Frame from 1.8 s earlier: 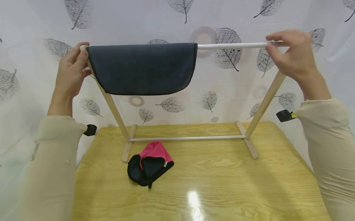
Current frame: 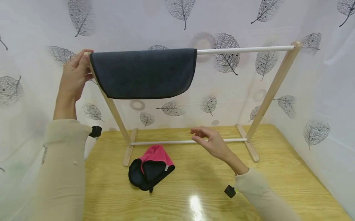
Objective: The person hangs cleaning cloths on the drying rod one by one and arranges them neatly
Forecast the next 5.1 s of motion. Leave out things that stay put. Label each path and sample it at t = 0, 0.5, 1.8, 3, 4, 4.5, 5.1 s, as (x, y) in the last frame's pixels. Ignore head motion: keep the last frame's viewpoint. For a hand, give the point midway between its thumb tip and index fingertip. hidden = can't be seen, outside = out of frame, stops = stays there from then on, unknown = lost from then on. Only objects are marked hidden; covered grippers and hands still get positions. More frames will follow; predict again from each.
pink cloth with black trim: (152, 166) (152, 166) (151, 167) (155, 166) (177, 161) (188, 155) (201, 143)
right hand: (192, 135) (177, 153) (163, 168) (177, 157) (198, 142) (205, 134) (212, 116)

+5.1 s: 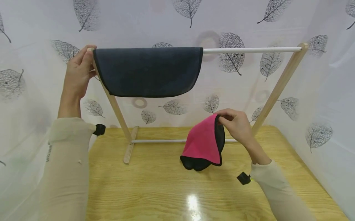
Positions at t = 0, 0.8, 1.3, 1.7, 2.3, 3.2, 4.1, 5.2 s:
pink cloth with black trim: (204, 142) (221, 124) (229, 113) (233, 94) (233, 81) (229, 84) (228, 86) (231, 84)
left hand: (93, 48) (93, 48) (94, 48) (93, 49) (93, 49) (93, 49) (81, 32) (215, 62)
right hand: (216, 116) (229, 92) (239, 64) (251, 31) (247, 24) (243, 40) (244, 44) (245, 45)

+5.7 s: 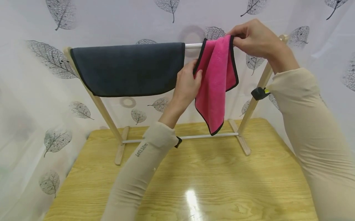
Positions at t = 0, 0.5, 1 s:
pink cloth with black trim: (216, 80) (216, 81) (203, 84)
left hand: (201, 65) (198, 84) (181, 69)

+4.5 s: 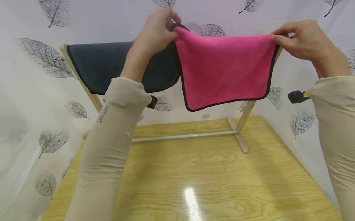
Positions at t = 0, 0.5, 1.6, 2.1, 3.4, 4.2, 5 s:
left hand: (179, 25) (186, 26) (190, 39) (188, 38) (188, 35) (190, 39) (190, 43)

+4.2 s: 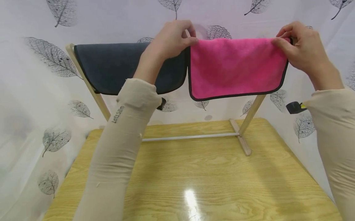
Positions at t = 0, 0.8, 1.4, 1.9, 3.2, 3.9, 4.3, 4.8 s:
pink cloth with black trim: (237, 68) (236, 66) (235, 65) stops
left hand: (196, 40) (195, 44) (194, 38) (197, 45) (195, 45) (195, 41) (194, 45) (171, 40)
right hand: (276, 39) (277, 41) (279, 35) (281, 39) (281, 38) (279, 37) (280, 36) (282, 44)

